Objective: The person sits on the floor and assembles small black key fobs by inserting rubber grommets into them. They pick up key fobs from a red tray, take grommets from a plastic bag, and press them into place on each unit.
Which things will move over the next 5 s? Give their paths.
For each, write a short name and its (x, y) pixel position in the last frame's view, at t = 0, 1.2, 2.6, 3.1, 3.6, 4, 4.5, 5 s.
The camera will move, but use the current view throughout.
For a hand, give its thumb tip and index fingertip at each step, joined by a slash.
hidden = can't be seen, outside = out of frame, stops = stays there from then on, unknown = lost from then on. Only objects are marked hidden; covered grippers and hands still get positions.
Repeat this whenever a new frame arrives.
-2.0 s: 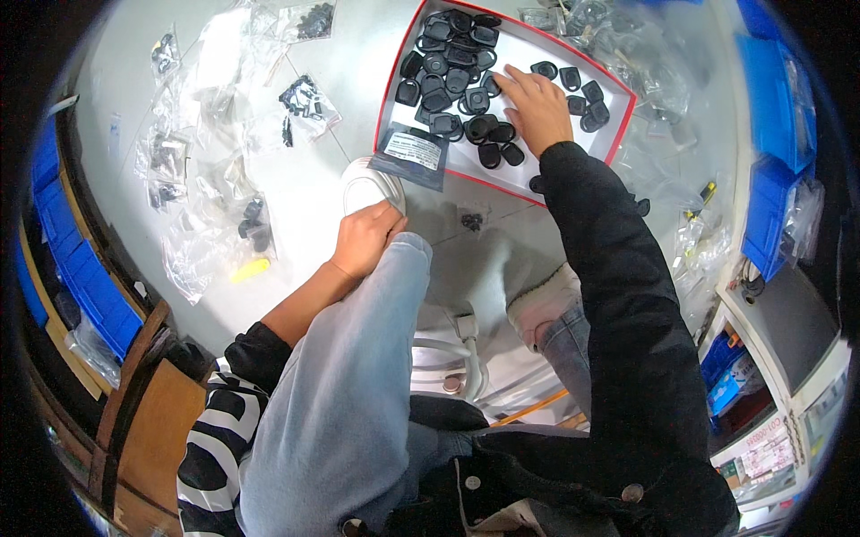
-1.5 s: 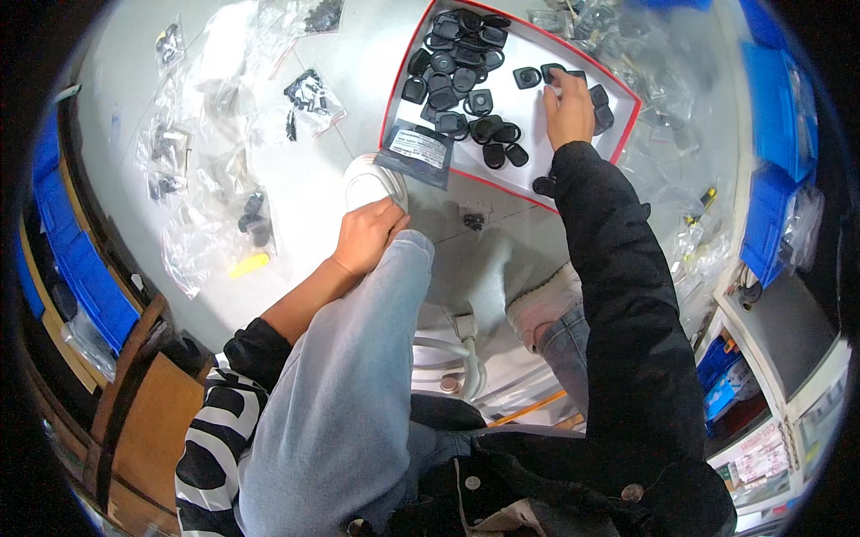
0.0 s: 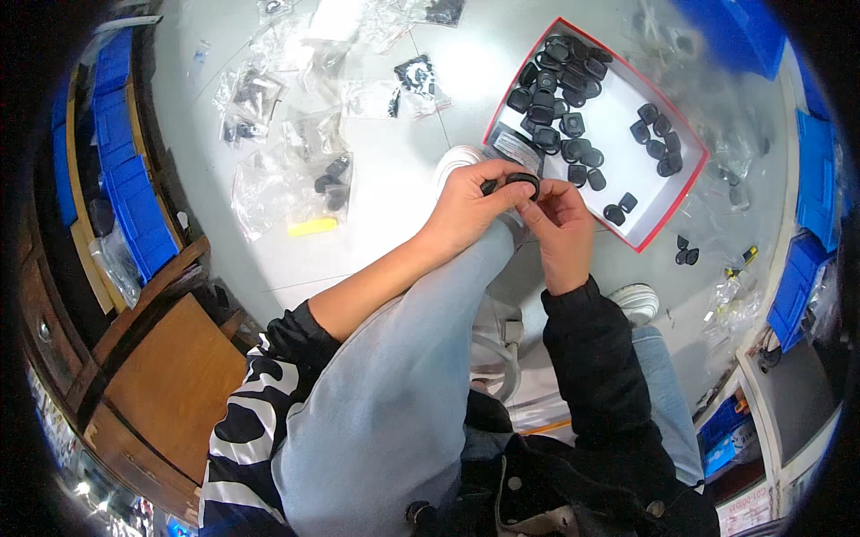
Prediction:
black key fob shell: (521, 184) (418, 127) (617, 177) stops
rounded black key fob: (492, 187) (412, 148) (524, 180) (526, 186) (518, 165) (514, 162) (516, 144) (500, 147)
black key fob shell: (576, 175) (576, 175) (576, 175) (571, 174) (554, 134) (580, 167) (572, 165) (572, 161)
left hand: (529, 189)/(529, 177) (407, 122)/(427, 126) (525, 177)/(521, 189) (525, 183)/(526, 193) (515, 166)/(521, 162) (509, 162)/(516, 164) (470, 101)/(532, 115) (461, 89)/(541, 107)
right hand: (521, 202)/(533, 186) (515, 253)/(516, 245) (612, 187)/(620, 189) (569, 177)/(584, 172) (548, 135)/(549, 134) (576, 172)/(576, 161) stops

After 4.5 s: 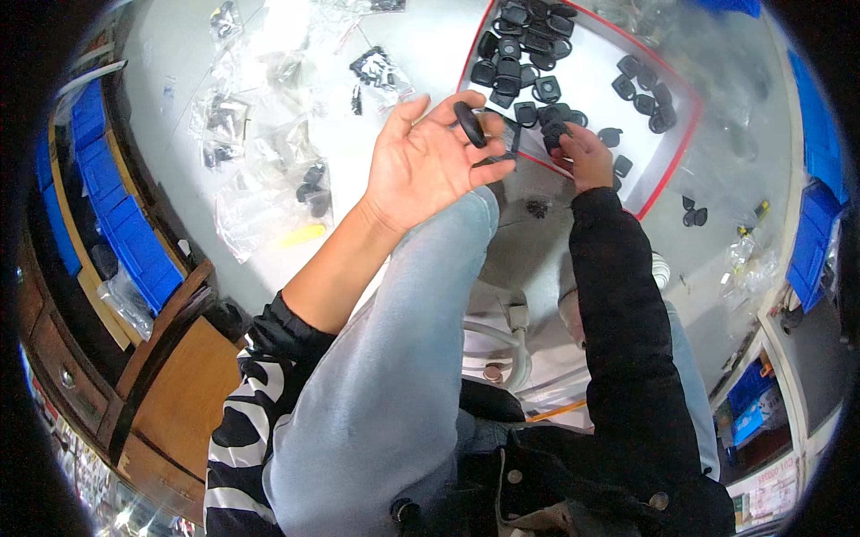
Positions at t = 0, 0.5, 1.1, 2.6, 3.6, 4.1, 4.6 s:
black key fob shell: (609, 137) (609, 137) hidden (599, 136) (581, 111) (583, 102) (561, 92)
black key fob shell: (555, 133) (555, 130) (665, 219) (628, 123) stops
right hand: (562, 135)/(562, 125) (566, 136)/(562, 124) (666, 212)/(664, 178) (599, 145)/(612, 132) (572, 126)/(588, 112) (560, 105)/(588, 85) (552, 103)/(568, 85)

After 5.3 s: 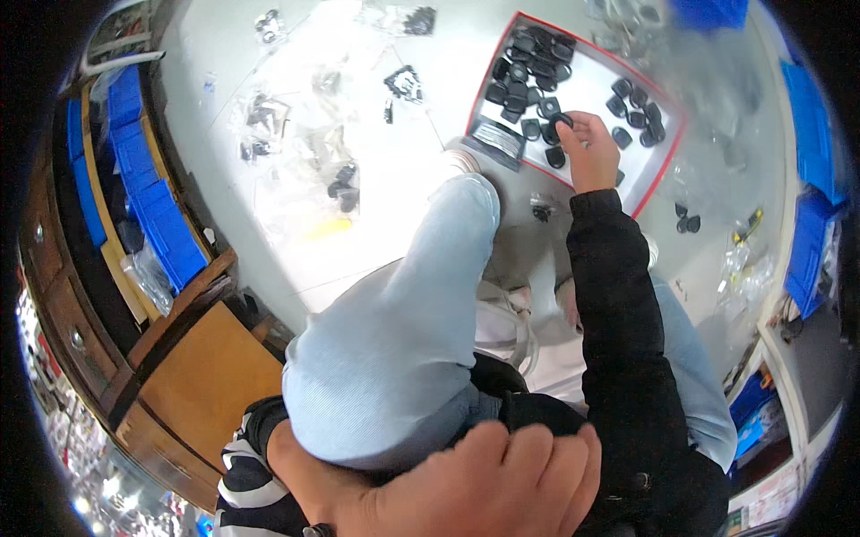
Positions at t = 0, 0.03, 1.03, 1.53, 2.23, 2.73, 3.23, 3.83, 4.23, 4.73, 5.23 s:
black key fob shell: (562, 121) (555, 112) (596, 146) stops
black key fob shell: hidden hidden hidden hidden hidden hidden (514, 86) (514, 90) (564, 92) (605, 106) (640, 121)
left hand: (529, 474)/(561, 444) (526, 466)/(563, 432) (397, 110)/(399, 110) (485, 205)/(479, 204) (489, 200)/(483, 199) (488, 202)/(481, 202) (485, 205)/(486, 196) (486, 201)/(480, 202) stops
right hand: (559, 127)/(567, 118) (554, 121)/(562, 111) (583, 174)/(591, 169) (541, 127)/(550, 112) (555, 148)/(555, 131) (514, 100)/(502, 72) (559, 79)/(554, 70) (518, 93)/(524, 78) (569, 97)/(568, 90) (614, 134)/(615, 130) (628, 115)/(638, 105)

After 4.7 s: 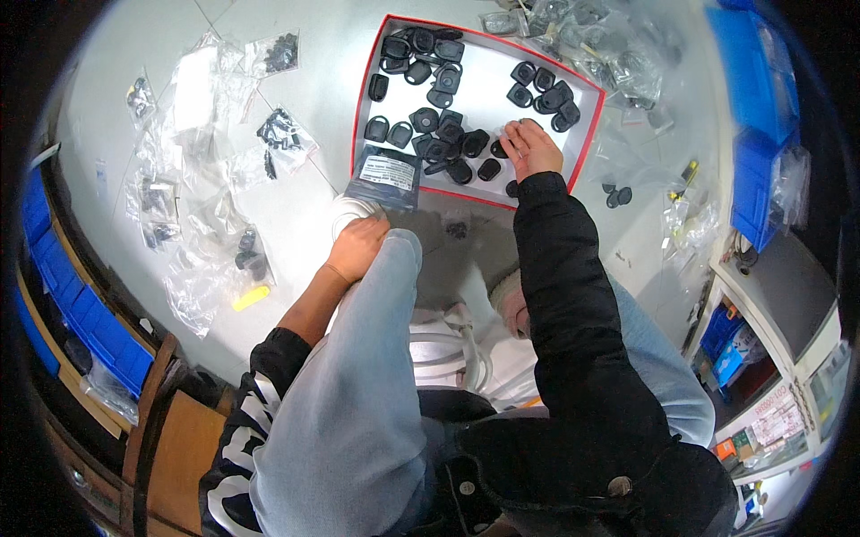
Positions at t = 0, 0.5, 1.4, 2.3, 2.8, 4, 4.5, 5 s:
black key fob shell: (506, 98) (549, 104) hidden hidden hidden hidden hidden hidden
black key fob shell: (449, 50) (449, 50) (463, 46) (440, 75) (449, 72) hidden hidden hidden
black key fob shell: hidden hidden hidden hidden hidden (421, 48) (448, 46) (451, 45)
left hand: (387, 238)/(383, 235) (391, 239)/(385, 238) (392, 240)/(386, 239) (388, 224)/(379, 232) (327, 169)/(346, 184) (396, 253)/(399, 235) (398, 247)/(397, 234) (397, 243)/(391, 235)
right hand: (521, 125)/(521, 119) (534, 100)/(544, 86) (452, 56)/(479, 46) (448, 98)/(459, 78) (445, 102)/(447, 78) (419, 55)/(432, 42) (452, 75)/(453, 54) (413, 152)/(410, 130)

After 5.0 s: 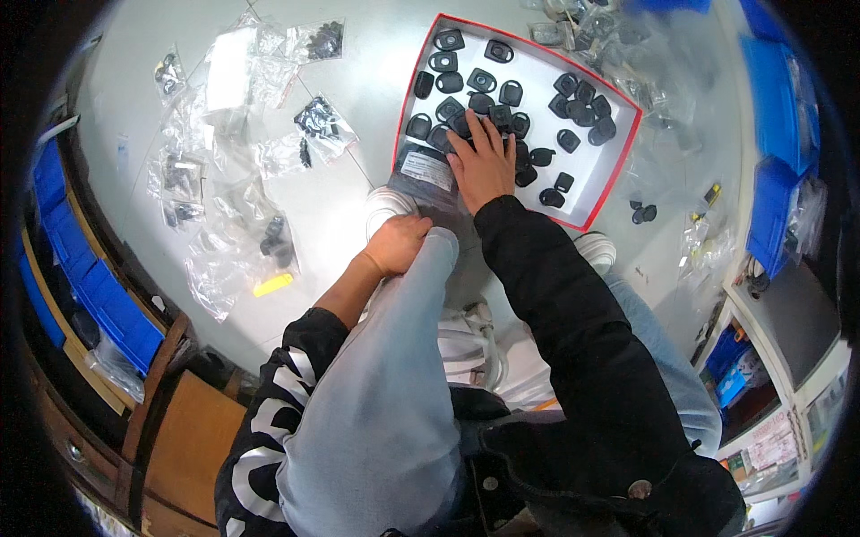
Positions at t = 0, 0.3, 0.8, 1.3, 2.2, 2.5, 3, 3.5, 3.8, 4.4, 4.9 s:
right hand: (453, 153)/(451, 131) (464, 150)/(465, 128) (511, 91)/(524, 81) (481, 110)/(490, 94) (512, 118)/(529, 110) (511, 109)/(518, 102) (521, 120)/(535, 114) (490, 144)/(485, 120) (482, 114)/(481, 89) (491, 132)/(491, 111) (471, 156)/(466, 139)

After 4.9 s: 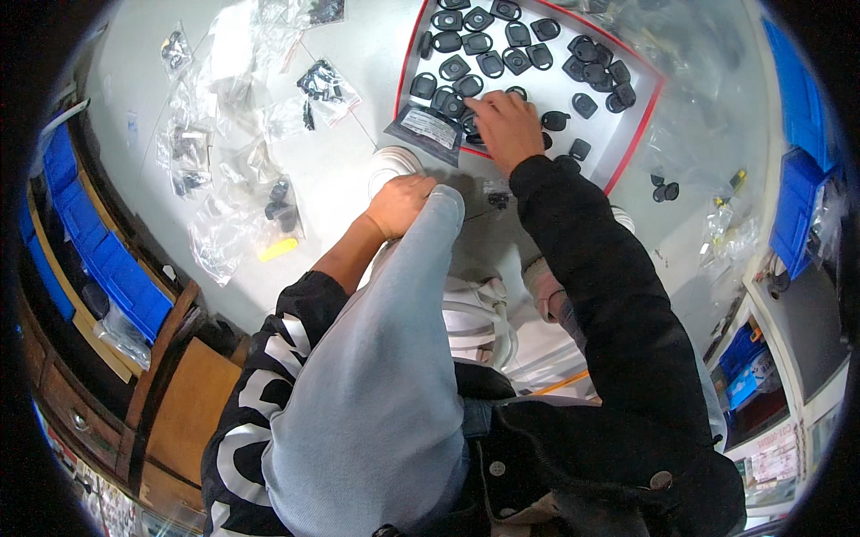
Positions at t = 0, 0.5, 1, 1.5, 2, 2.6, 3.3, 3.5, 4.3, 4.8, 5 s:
black key fob shell: hidden (507, 137) (507, 137) (522, 123) (576, 142) (629, 149) (546, 80) (544, 78) (522, 109) (640, 309) (682, 377)
left hand: (432, 209)/(428, 201) (431, 205)/(427, 196) (215, 212)/(223, 222) (471, 399)/(470, 388) (460, 379)/(455, 362) (460, 363)/(460, 355) (462, 357)/(462, 350) (466, 357)/(466, 349) (504, 385)/(506, 378) (615, 413)/(623, 399) (591, 506)/(613, 493)
right hand: (480, 119)/(475, 100) (550, 137)/(554, 125) (545, 148)/(553, 137) (511, 128)/(528, 115) (566, 142)/(574, 137) (599, 121)/(580, 95) (556, 94)/(526, 54) (550, 92)/(526, 54) (536, 88)/(514, 73) (665, 241)/(648, 184) (711, 325)/(714, 270)

